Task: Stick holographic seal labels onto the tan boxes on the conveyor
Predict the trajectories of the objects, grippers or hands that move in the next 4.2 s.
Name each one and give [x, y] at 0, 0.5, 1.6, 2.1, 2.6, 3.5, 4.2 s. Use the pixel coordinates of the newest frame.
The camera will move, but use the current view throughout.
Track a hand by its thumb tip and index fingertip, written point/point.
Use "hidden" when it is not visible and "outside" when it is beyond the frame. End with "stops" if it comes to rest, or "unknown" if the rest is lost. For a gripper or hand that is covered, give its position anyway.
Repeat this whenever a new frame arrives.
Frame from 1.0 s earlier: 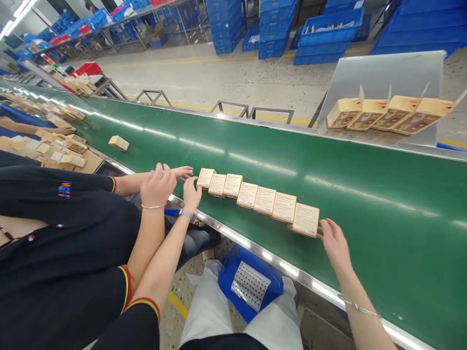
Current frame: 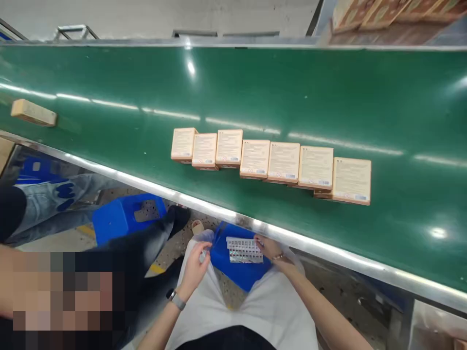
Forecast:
holographic sticker sheet: [244, 250] [252, 265] [346, 256] [392, 259] [413, 268] [271, 248] [231, 210]
tan box: [351, 181] [351, 181] [351, 181] outside outside outside outside
tan box: [316, 167] [316, 167] [316, 167] [316, 167] [316, 167] [395, 191] [276, 161]
tan box: [284, 162] [284, 162] [284, 162] [284, 162] [284, 162] [363, 185] [248, 160]
tan box: [255, 158] [255, 158] [255, 158] [255, 158] [255, 158] [335, 180] [254, 170]
left hand: [208, 250]/[212, 244] [232, 294]/[236, 282] [418, 250]/[392, 253] outside/[459, 227] outside [283, 238]/[284, 241] [195, 176]/[190, 196]
right hand: [248, 240]/[250, 247] [294, 318]/[283, 278] outside outside outside [408, 213]/[431, 172] [209, 195]/[220, 196]

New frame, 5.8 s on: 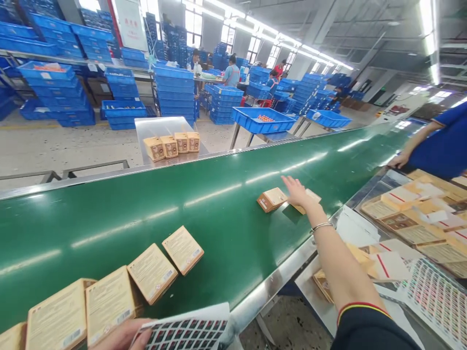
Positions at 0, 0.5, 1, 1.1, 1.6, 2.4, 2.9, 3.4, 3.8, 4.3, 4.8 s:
holographic sticker sheet: hidden hidden [232, 325] [233, 339] outside [264, 263] [265, 265] [269, 279] [267, 287] [263, 287] [252, 292]
tan box: [308, 200] [308, 200] [264, 205] [241, 213] [193, 259] [242, 223] [242, 223] [242, 227] [245, 230] [244, 228] [244, 226]
right hand: [289, 195]/[282, 181] [309, 192]/[302, 186] [256, 211]/[266, 208] [242, 217]/[250, 213] [183, 268]/[190, 259] [252, 239]/[249, 240] [254, 240]/[252, 240] [251, 223]/[253, 231] [246, 222]/[248, 230] [252, 217]/[256, 214] [247, 258]/[246, 265]

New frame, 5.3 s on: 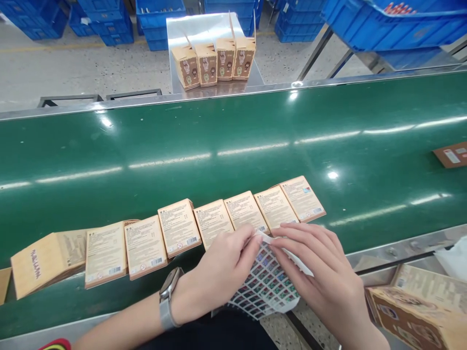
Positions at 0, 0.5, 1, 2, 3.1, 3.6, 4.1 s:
holographic sticker sheet: [266, 282] [274, 294] [260, 297] [225, 319] outside outside [216, 295]
tan box: [276, 208] [281, 207] [291, 209] [366, 176] stops
tan box: [302, 199] [302, 199] [302, 199] [302, 199] [302, 199] [302, 199] outside
tan box: [47, 261] [47, 261] [47, 261] [47, 261] [109, 333] [437, 155] [437, 155]
left hand: [261, 237]/[250, 257] [284, 263]/[277, 263] [283, 256]/[280, 246] [215, 263]/[220, 275] outside [150, 349]/[156, 348] [193, 246]/[197, 231]
right hand: [277, 246]/[269, 247] [301, 202]/[304, 214] [294, 197]/[302, 210] [272, 238]/[268, 227] [150, 259]/[168, 232] [129, 209]/[162, 195] [448, 236]/[417, 187]

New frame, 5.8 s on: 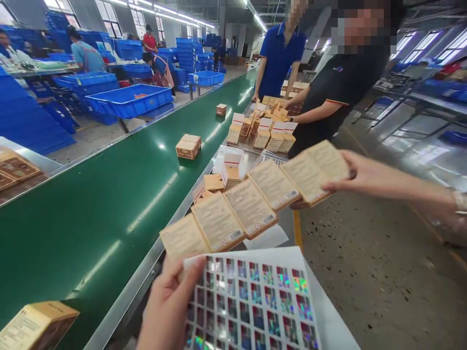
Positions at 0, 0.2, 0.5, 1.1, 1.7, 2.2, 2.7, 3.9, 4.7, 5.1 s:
holographic sticker sheet: [252, 303] [275, 290] [254, 263] hidden hidden hidden hidden hidden hidden hidden
tan box: [303, 178] [281, 188] [270, 195] hidden hidden hidden hidden hidden hidden hidden
tan box: [274, 185] [265, 196] [257, 203] hidden hidden hidden hidden hidden hidden hidden
tan box: [250, 206] [253, 213] [245, 214] hidden hidden hidden hidden hidden hidden hidden
tan box: [217, 222] [235, 224] [234, 221] hidden hidden hidden hidden hidden hidden hidden
tan box: [184, 240] [215, 243] [217, 236] hidden hidden hidden hidden hidden hidden hidden
tan box: [327, 165] [292, 184] [269, 208] hidden hidden hidden hidden hidden hidden hidden
tan box: [40, 328] [40, 328] [40, 328] outside hidden hidden hidden hidden outside hidden
left hand: [205, 259]/[205, 256] [232, 250]/[235, 252] [227, 244]/[230, 250] unknown
right hand: [316, 182]/[318, 158] [289, 184]/[285, 183] unknown

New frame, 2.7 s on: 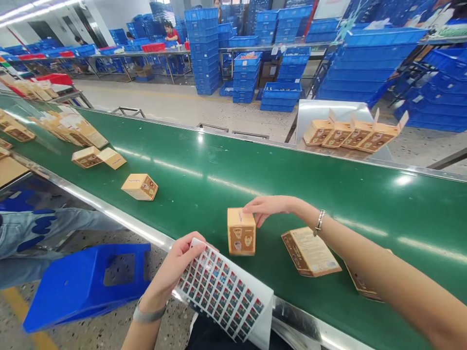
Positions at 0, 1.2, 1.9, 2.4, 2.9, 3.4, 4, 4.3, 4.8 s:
holographic sticker sheet: [225, 295] [274, 308] [260, 285] [301, 285] [309, 285] [317, 284] [340, 305] [358, 317] [387, 336]
tan box: [365, 280] hidden [281, 234] [294, 230] [294, 230] [294, 230] [343, 234] [358, 242] [395, 256]
tan box: [310, 251] [310, 251] [256, 228] [316, 237] stops
tan box: [242, 231] [301, 244] [235, 219] [299, 230] stops
left hand: [209, 241]/[205, 252] [285, 251]/[274, 258] [251, 237]/[239, 244] [290, 245]/[284, 250] [304, 256]/[299, 269] [318, 269]/[316, 276] [346, 285]/[335, 283] [363, 292]/[353, 290] [354, 295]/[352, 298]

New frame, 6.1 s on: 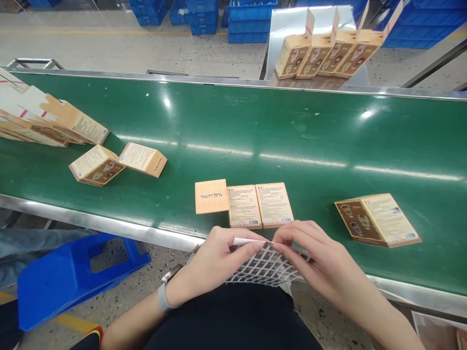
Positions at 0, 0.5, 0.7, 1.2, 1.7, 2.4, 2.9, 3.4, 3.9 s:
holographic sticker sheet: [263, 264] [287, 263] [309, 280] [324, 285] [363, 305] [387, 318] [342, 288] [331, 289] [319, 285]
tan box: [274, 204] [274, 204] [314, 201] [338, 204] [387, 209] [455, 220] outside stops
tan box: [244, 206] [244, 206] [244, 206] [244, 206] [244, 206] [397, 222] [348, 204] stops
left hand: [263, 243]/[272, 250] [285, 229]/[288, 248] [305, 248]/[314, 263] [336, 258]/[335, 276] [377, 281]/[372, 298] [362, 286]/[372, 296] [321, 249]/[322, 262] [330, 257]/[322, 261] [316, 243]/[309, 263]
right hand: [277, 242]/[277, 252] [307, 248]/[301, 249] [335, 207]/[327, 211] [342, 199]/[337, 205] [372, 198]/[394, 183] [362, 234]/[344, 182] [306, 221]/[299, 177] [341, 255]/[335, 262] [353, 263]/[342, 263]

